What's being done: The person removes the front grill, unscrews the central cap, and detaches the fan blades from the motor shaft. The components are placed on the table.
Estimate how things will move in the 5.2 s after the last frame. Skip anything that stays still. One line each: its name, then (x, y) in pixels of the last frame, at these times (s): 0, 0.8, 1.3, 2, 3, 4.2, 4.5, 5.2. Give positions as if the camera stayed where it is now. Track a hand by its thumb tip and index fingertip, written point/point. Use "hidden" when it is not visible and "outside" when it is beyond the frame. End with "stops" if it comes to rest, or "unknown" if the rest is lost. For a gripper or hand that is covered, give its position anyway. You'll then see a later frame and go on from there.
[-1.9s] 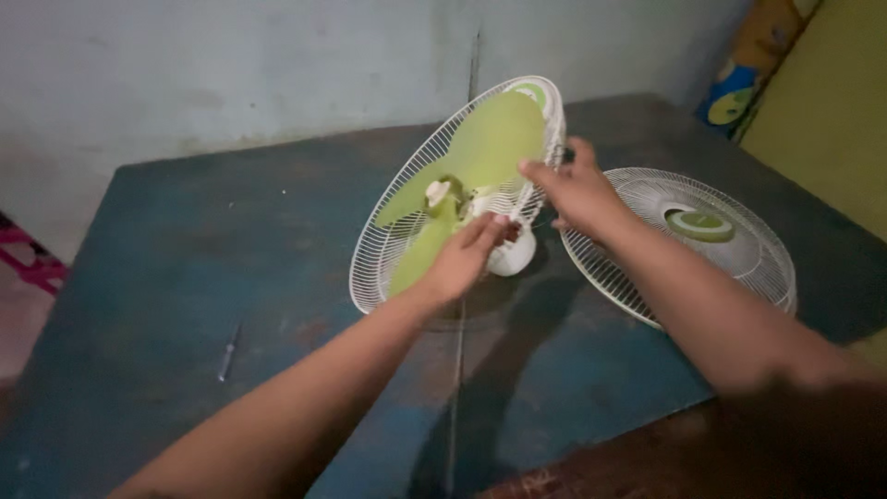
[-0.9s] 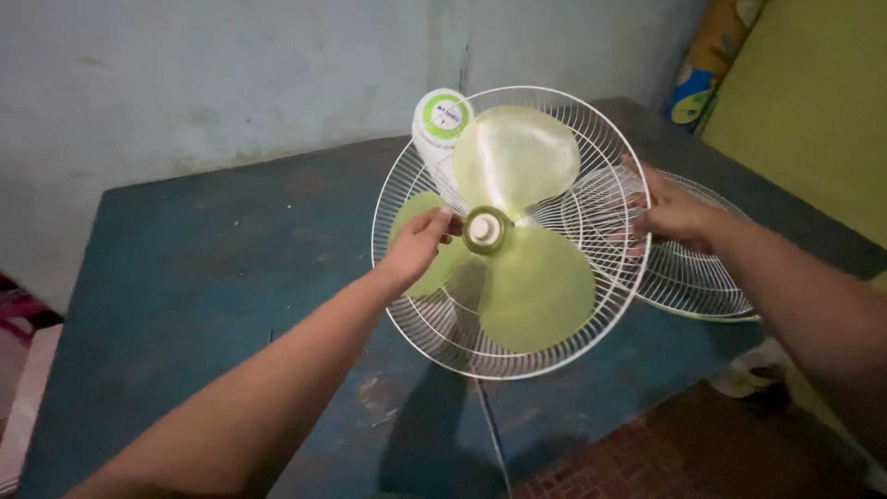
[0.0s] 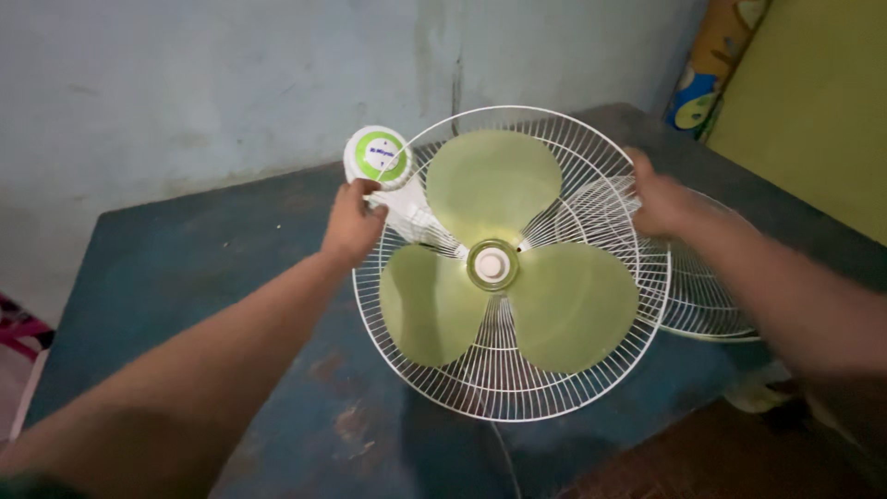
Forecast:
green fan blades: (493, 262) (498, 266) (509, 266) (510, 269) stops
white central blade cap: (492, 265) (496, 268) (510, 269) (513, 270) stops
left hand: (382, 210)/(374, 190) (370, 242)/(358, 219) (364, 274)/(355, 248) (370, 274)/(352, 260) (441, 291)/(441, 274) (435, 300)/(439, 281) (435, 302)/(440, 281) (434, 309)/(437, 282)
right hand: (643, 217)/(633, 149) (645, 290)/(672, 211) (641, 251)/(653, 181) (553, 277)/(550, 238) (509, 274)/(541, 290) (510, 292)/(517, 262) (507, 277)/(523, 267) (529, 277)/(534, 269)

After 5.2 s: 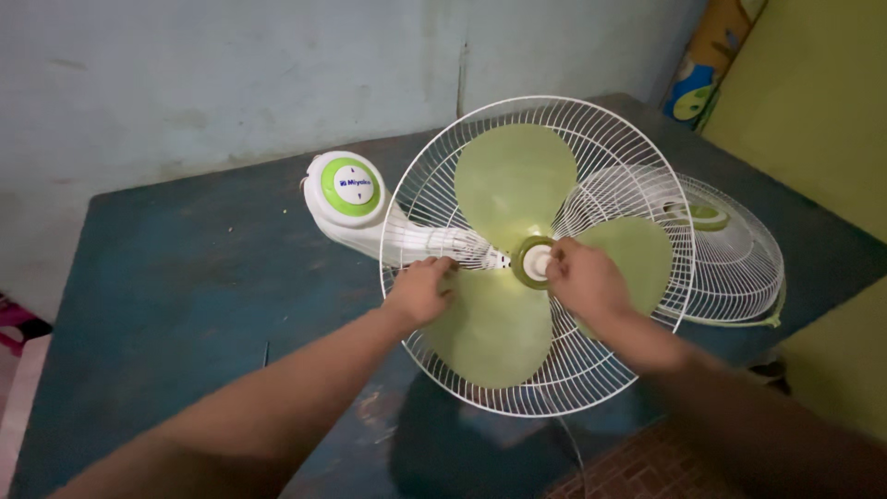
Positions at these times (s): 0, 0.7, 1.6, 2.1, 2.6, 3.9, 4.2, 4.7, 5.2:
left hand: (451, 297)/(454, 269) (464, 302)/(464, 274) (526, 265)/(500, 260) (525, 270)/(502, 271) (523, 266)/(501, 263) (519, 268)/(500, 277) (517, 266)/(507, 268) (519, 268)/(503, 267) (512, 272)/(496, 269)
right hand: (551, 267)/(556, 259) (537, 286)/(552, 247) (537, 264)/(552, 225) (537, 272)/(545, 243) (532, 267)/(542, 248) (530, 275)/(536, 254) (531, 271)/(538, 252) (533, 273)/(549, 273) (531, 268)/(544, 255)

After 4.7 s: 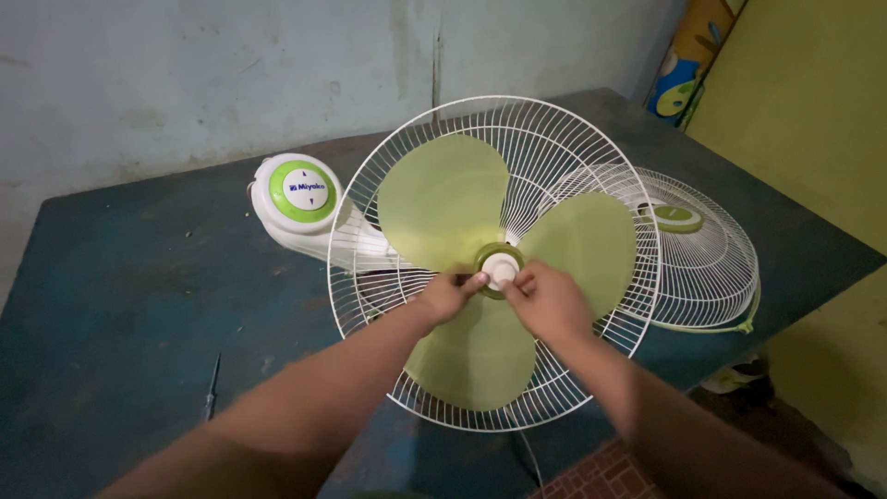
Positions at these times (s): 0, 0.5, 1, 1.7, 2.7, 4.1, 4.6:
right hand: (499, 283)/(516, 282) (495, 278)/(510, 264) (494, 285)/(503, 263) (487, 286)/(508, 264) (491, 286)/(512, 267) (490, 273)/(521, 284) (489, 266)/(517, 267)

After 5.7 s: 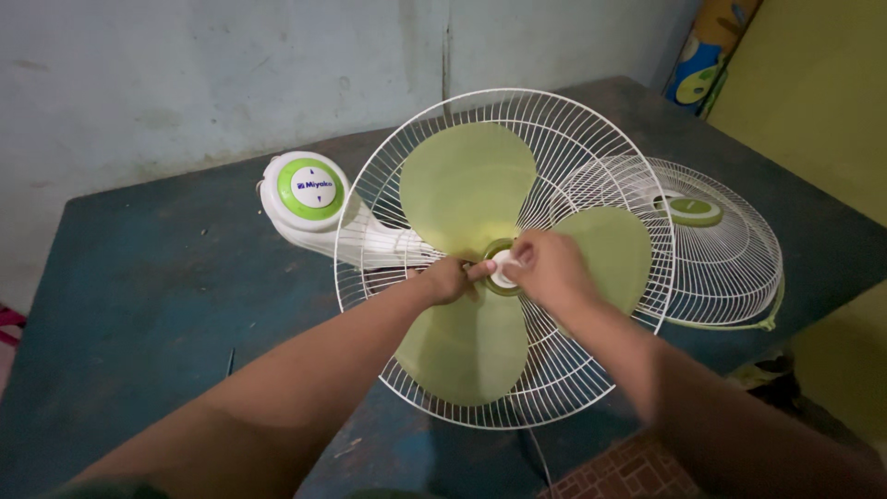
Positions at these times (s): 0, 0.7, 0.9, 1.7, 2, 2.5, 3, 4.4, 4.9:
right hand: (506, 270)/(518, 257) (499, 277)/(502, 260) (501, 283)/(500, 261) (496, 271)/(515, 260) (500, 282)/(497, 261) (501, 279)/(498, 259) (500, 283)/(499, 260) (501, 268)/(516, 258) (499, 266)/(520, 244)

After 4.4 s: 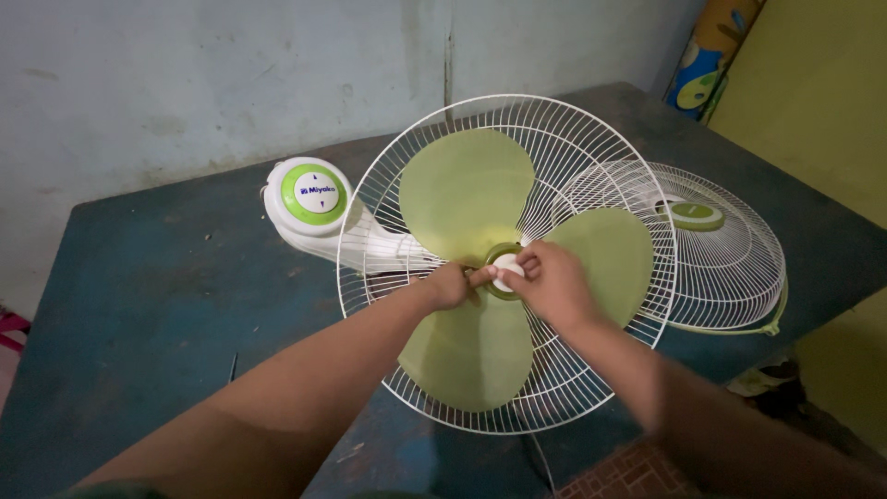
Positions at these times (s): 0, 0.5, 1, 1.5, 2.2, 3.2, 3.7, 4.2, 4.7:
right hand: (502, 273)/(517, 263) (500, 272)/(520, 249) (503, 279)/(511, 251) (505, 276)/(510, 256) (498, 275)/(519, 264) (496, 277)/(497, 258) (509, 272)/(522, 231) (519, 289)/(514, 241) (501, 289)/(499, 248)

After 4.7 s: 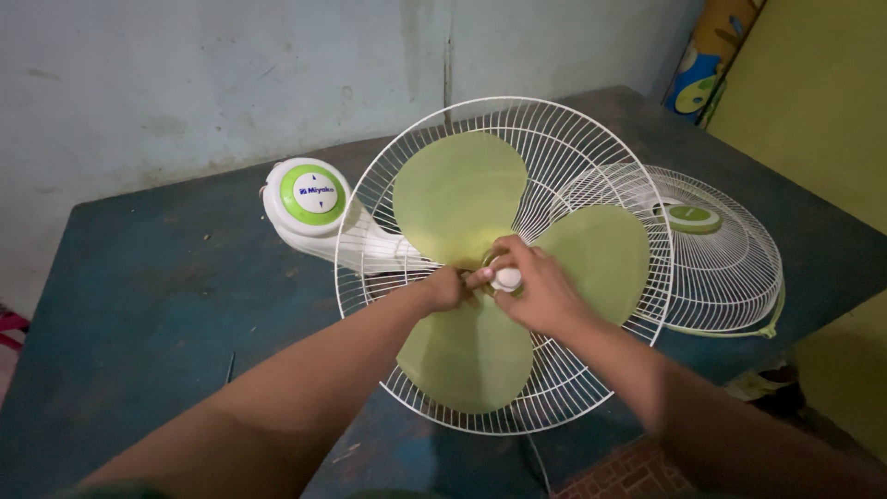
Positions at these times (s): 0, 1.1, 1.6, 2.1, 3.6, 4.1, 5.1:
left hand: (493, 272)/(483, 281) (493, 273)/(485, 283) (495, 274)/(484, 281) (493, 277)/(485, 281) (496, 275)/(490, 282) (497, 276)/(493, 283) (506, 264)/(517, 236)
right hand: (500, 292)/(498, 250) (508, 288)/(514, 248) (497, 284)/(523, 272) (501, 293)/(524, 273) (491, 278)/(518, 269) (496, 284)/(520, 260) (511, 286)/(529, 269)

